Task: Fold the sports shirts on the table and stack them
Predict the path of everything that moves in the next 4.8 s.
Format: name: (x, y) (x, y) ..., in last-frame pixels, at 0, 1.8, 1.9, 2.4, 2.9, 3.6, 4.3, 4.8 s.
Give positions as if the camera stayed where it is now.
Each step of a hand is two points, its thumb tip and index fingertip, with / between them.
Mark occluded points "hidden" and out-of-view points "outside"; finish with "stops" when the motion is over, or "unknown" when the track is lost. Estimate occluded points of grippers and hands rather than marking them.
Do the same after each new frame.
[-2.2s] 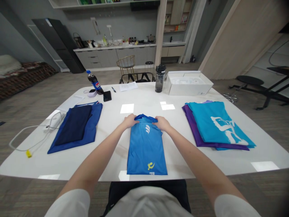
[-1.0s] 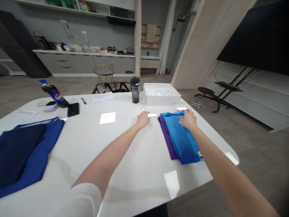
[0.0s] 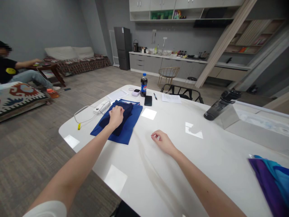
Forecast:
navy T-shirt with patterned shoulders: (116, 118) (182, 177) (183, 176) (182, 167) (182, 163) (185, 149) (190, 158) (182, 160)
right hand: (153, 137)/(152, 137) (197, 136)/(198, 131) (193, 135)/(192, 130) (194, 122)/(193, 125) (185, 126)/(189, 126) (200, 140)/(200, 142) (212, 214)/(207, 203) outside/(209, 214)

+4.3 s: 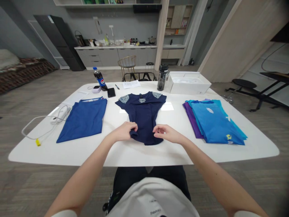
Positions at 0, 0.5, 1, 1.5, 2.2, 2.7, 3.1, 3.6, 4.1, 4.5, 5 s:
navy T-shirt with patterned shoulders: (144, 116) (143, 123) (144, 126) (146, 128) (149, 129) (148, 122) (147, 119) (148, 122) (148, 126) (148, 125) (146, 121)
left hand: (132, 135)/(137, 133) (132, 146)/(132, 143) (132, 145)/(129, 146) (136, 124)/(135, 126) (143, 98)/(141, 96) (147, 100)/(147, 96) (158, 140)/(158, 134) (161, 146)/(159, 146) (181, 127)/(176, 127) (167, 109)/(166, 110) (154, 106)/(155, 110)
right hand: (155, 135)/(154, 133) (165, 141)/(163, 141) (167, 149)/(167, 149) (165, 119)/(167, 122) (164, 98)/(165, 99) (160, 98)/(162, 95) (164, 129)/(163, 128) (173, 142)/(174, 145) (165, 96)/(167, 96) (162, 96)/(164, 96) (150, 88)/(153, 88)

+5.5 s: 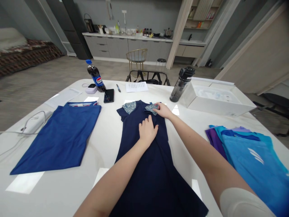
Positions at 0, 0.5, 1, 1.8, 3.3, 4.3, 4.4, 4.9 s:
navy T-shirt with patterned shoulders: (147, 156) (146, 159) (145, 160) (139, 165) (142, 170) (144, 164) (144, 163) (145, 153)
left hand: (156, 125)/(150, 117) (150, 137)/(154, 133) (170, 176)/(179, 174) outside outside (144, 118)/(141, 116) (147, 113)/(143, 111) (132, 107)/(129, 104)
right hand: (154, 110)/(154, 106) (147, 119)/(147, 113) (157, 146)/(162, 146) (154, 156)/(154, 150) outside (161, 134)/(161, 134) (159, 118)/(158, 117) (152, 105)/(152, 104)

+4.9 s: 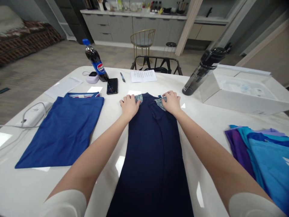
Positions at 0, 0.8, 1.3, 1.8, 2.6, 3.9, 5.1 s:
navy T-shirt with patterned shoulders: (153, 152) (156, 155) (159, 163) (161, 168) (162, 178) (170, 192) (177, 180)
left hand: (140, 101)/(135, 97) (157, 91)/(158, 89) (162, 128)/(158, 121) (153, 149)/(151, 140) (128, 204)/(128, 195) outside (161, 204)/(163, 195)
right hand: (163, 99)/(162, 97) (155, 92)/(151, 91) (169, 110)/(174, 106) (175, 112)/(178, 107) (149, 160)/(146, 157) (168, 212)/(172, 211) outside/(204, 210)

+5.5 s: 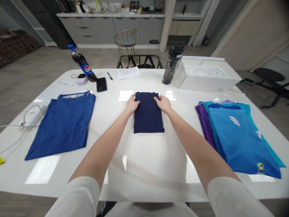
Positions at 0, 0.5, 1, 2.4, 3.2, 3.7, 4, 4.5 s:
navy T-shirt with patterned shoulders: (148, 113) (148, 113) (148, 114) (151, 148) (151, 150) (166, 170) outside (240, 142)
left hand: (140, 101)/(138, 95) (143, 99)/(145, 93) (146, 112)/(146, 104) (134, 178)/(139, 181) (141, 124)/(137, 123) (165, 133)/(164, 129) outside unknown
right hand: (154, 97)/(157, 101) (153, 96)/(153, 91) (150, 109)/(150, 101) (168, 178)/(164, 180) (157, 123)/(160, 123) (194, 150)/(192, 146) outside (249, 125)/(258, 123)

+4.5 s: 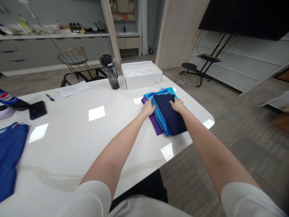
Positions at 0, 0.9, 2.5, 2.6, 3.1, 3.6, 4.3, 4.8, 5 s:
royal blue polo shirt with striped trim: (8, 157) outside (85, 156) (94, 150) (104, 147) (103, 146) (93, 139) stops
right hand: (171, 100)/(175, 97) (55, 154)/(59, 154) (101, 215)/(105, 212) outside/(105, 216) (110, 139)/(114, 143) (119, 120)/(119, 121) (110, 115)/(112, 116) (83, 115)/(90, 112) (89, 111)/(93, 112)

